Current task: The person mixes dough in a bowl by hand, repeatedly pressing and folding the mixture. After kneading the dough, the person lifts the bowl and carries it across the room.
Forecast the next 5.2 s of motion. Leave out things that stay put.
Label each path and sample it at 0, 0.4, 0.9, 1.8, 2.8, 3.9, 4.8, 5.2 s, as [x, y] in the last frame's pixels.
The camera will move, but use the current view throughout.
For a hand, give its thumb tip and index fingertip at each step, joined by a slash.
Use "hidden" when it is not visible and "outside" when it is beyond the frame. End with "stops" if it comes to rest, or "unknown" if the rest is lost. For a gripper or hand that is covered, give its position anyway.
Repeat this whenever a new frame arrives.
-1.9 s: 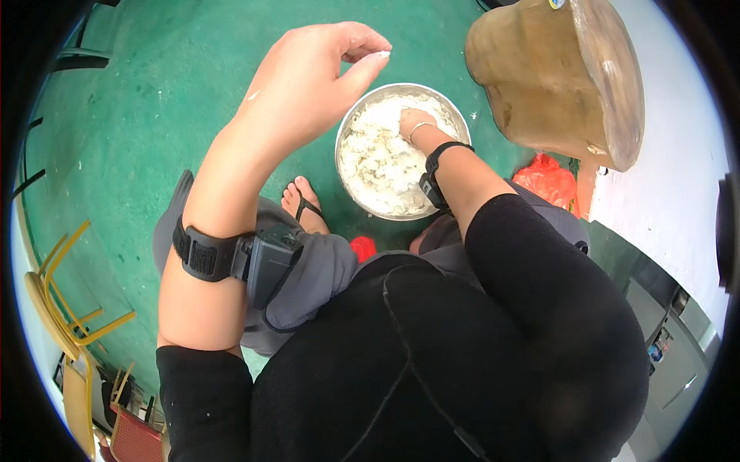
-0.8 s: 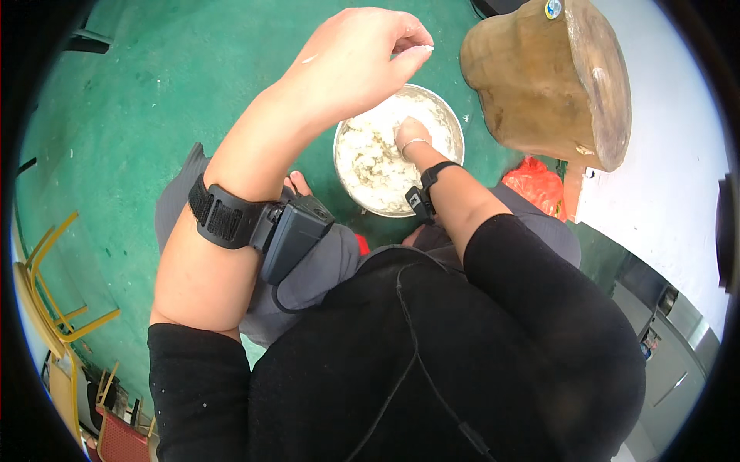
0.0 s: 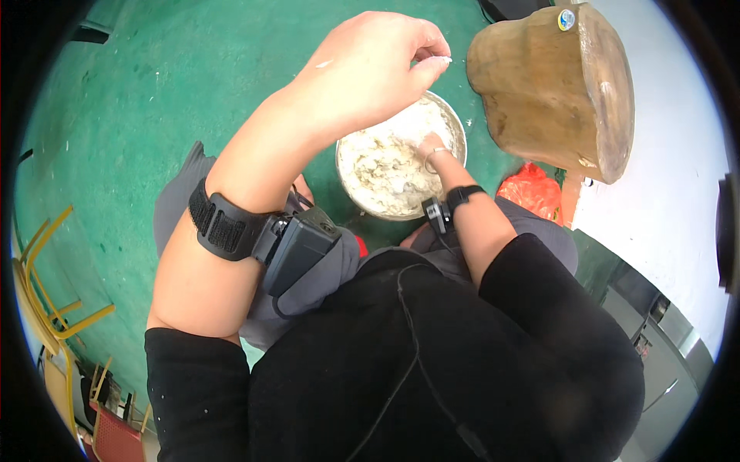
left hand: [441, 62]/[432, 50] [450, 63]/[444, 52] [477, 66]/[466, 50] [450, 64]/[442, 53] [463, 79]/[451, 64] [488, 90]/[479, 78] [468, 75]/[460, 62] [469, 61]/[459, 49]
right hand: [401, 143]/[406, 135] [385, 117]/[392, 110] [401, 130]/[400, 122] [394, 149]/[390, 141] [420, 187]/[417, 181] [414, 169]/[421, 154] [383, 155]/[380, 149] [382, 133]/[381, 127]

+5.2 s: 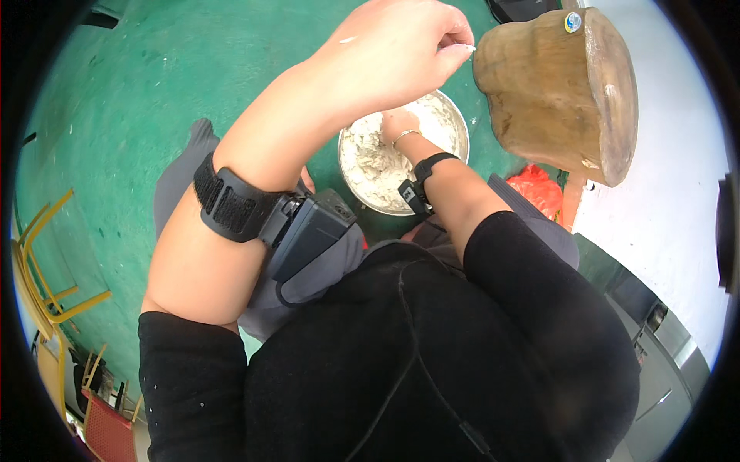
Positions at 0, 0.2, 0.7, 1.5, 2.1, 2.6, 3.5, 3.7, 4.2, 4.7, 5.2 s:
white shaggy dough: [393, 155] [397, 154] [402, 147] [402, 142] [399, 144] [406, 143] [399, 142] stops
left hand: [475, 49]/[466, 39] [487, 61]/[480, 55] [486, 76]/[476, 67] [418, 41]/[419, 31] [457, 47]/[445, 36] [485, 72]/[473, 62] [476, 60]/[466, 45] [472, 65]/[458, 55] [457, 65]/[443, 53] [468, 80]/[460, 65] [416, 47]/[414, 38]
right hand: [385, 126]/[385, 121] [398, 133]/[398, 128] [408, 182]/[413, 166] [360, 144]/[369, 144] [370, 163]/[372, 149] [423, 146]/[432, 144] [402, 148]/[408, 139] [399, 152]/[404, 139] [375, 130]/[391, 120] [426, 170]/[425, 163] [383, 157]/[379, 158]

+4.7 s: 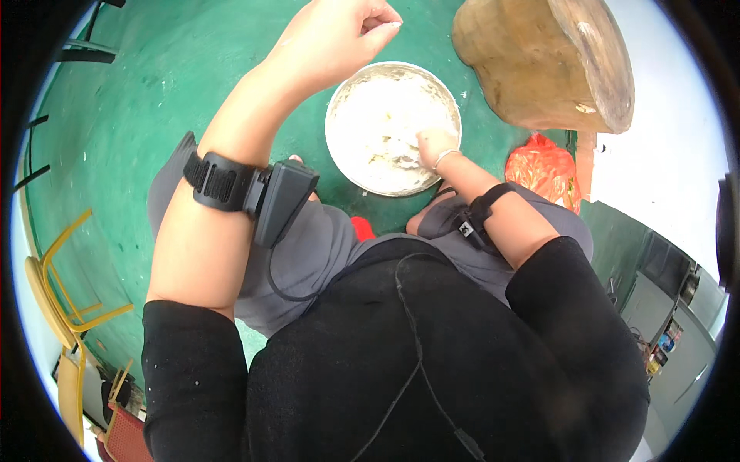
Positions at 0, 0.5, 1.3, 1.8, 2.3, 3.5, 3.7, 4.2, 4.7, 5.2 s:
left hand: [402, 28]/[397, 21] [360, 19]/[360, 14] [377, 23]/[373, 14] [352, 55]/[356, 46] [352, 30]/[354, 22] [350, 54]/[349, 42] [350, 60]/[350, 50] [341, 72]/[344, 62] [322, 78]/[327, 84] [344, 88]/[339, 88]
right hand: [423, 150]/[421, 144] [379, 145]/[376, 147] [385, 158]/[379, 138] [392, 154]/[395, 149] [389, 134]/[389, 130] [420, 118]/[414, 114] [413, 125]/[411, 123] [400, 138]/[402, 138] [405, 148]/[405, 147] [415, 107]/[413, 101]

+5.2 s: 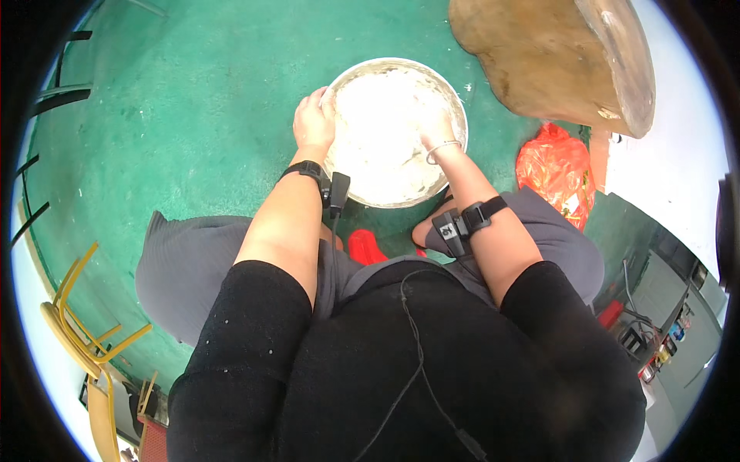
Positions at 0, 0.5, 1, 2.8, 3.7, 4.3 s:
round metal mixing bowl: [393, 133] [390, 132] [394, 137] [394, 137] [406, 131] [410, 132]
white shaggy dough: [388, 135] [386, 139] [390, 134] [388, 138] [398, 138] [404, 131]
left hand: [330, 94]/[325, 93] [329, 90]/[331, 87] [337, 86]/[337, 85] [324, 110]/[325, 110] [342, 93]/[341, 95] [345, 90]/[342, 92]
right hand: [412, 108]/[409, 100] [381, 96]/[399, 98] [394, 156]/[397, 153] [402, 148]/[405, 141] [375, 138]/[384, 123] [422, 165]/[418, 164]

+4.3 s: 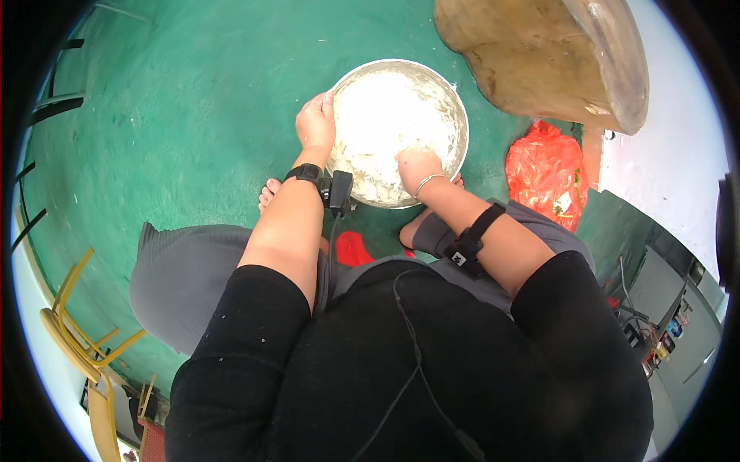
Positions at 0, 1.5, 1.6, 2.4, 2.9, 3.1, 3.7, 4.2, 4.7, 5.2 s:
left hand: [329, 94]/[327, 96] [319, 117]/[319, 119] [326, 114]/[325, 116] [329, 97]/[330, 98] [337, 95]/[336, 95] [330, 101]/[331, 100] [334, 95]/[332, 95] [331, 90]/[328, 92] [329, 96]/[327, 97] [325, 120]/[326, 116]
right hand: [408, 167]/[404, 166] [395, 135]/[391, 139] [400, 138]/[402, 138] [402, 131]/[397, 123] [413, 101]/[420, 103] [386, 86]/[390, 90] [370, 128]/[367, 114] [410, 169]/[408, 166] [388, 131]/[387, 129] [407, 150]/[405, 142]

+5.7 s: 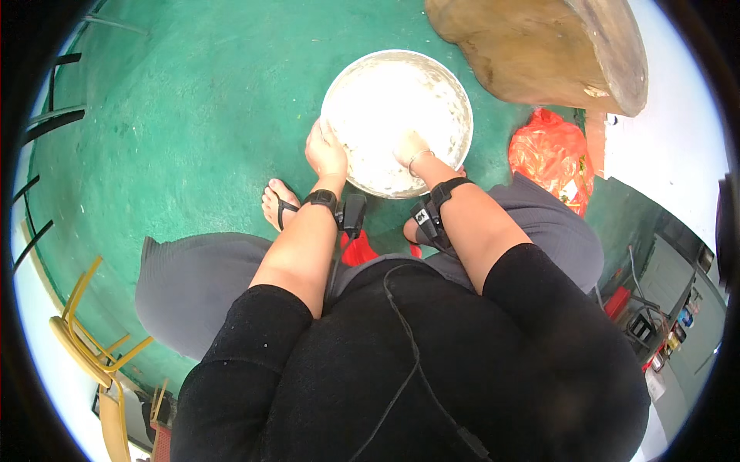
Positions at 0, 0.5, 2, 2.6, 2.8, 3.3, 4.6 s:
left hand: [327, 120]/[327, 116] [327, 95]/[326, 93] [322, 93]/[321, 93] [321, 100]/[321, 99] [322, 93]/[321, 93] [313, 111]/[315, 107] [319, 92]/[321, 89]
right hand: [395, 147]/[397, 146] [385, 145]/[388, 144] [410, 133]/[408, 127] [380, 129]/[379, 131] [374, 110]/[373, 111] [391, 94]/[394, 92] [411, 150]/[411, 150]

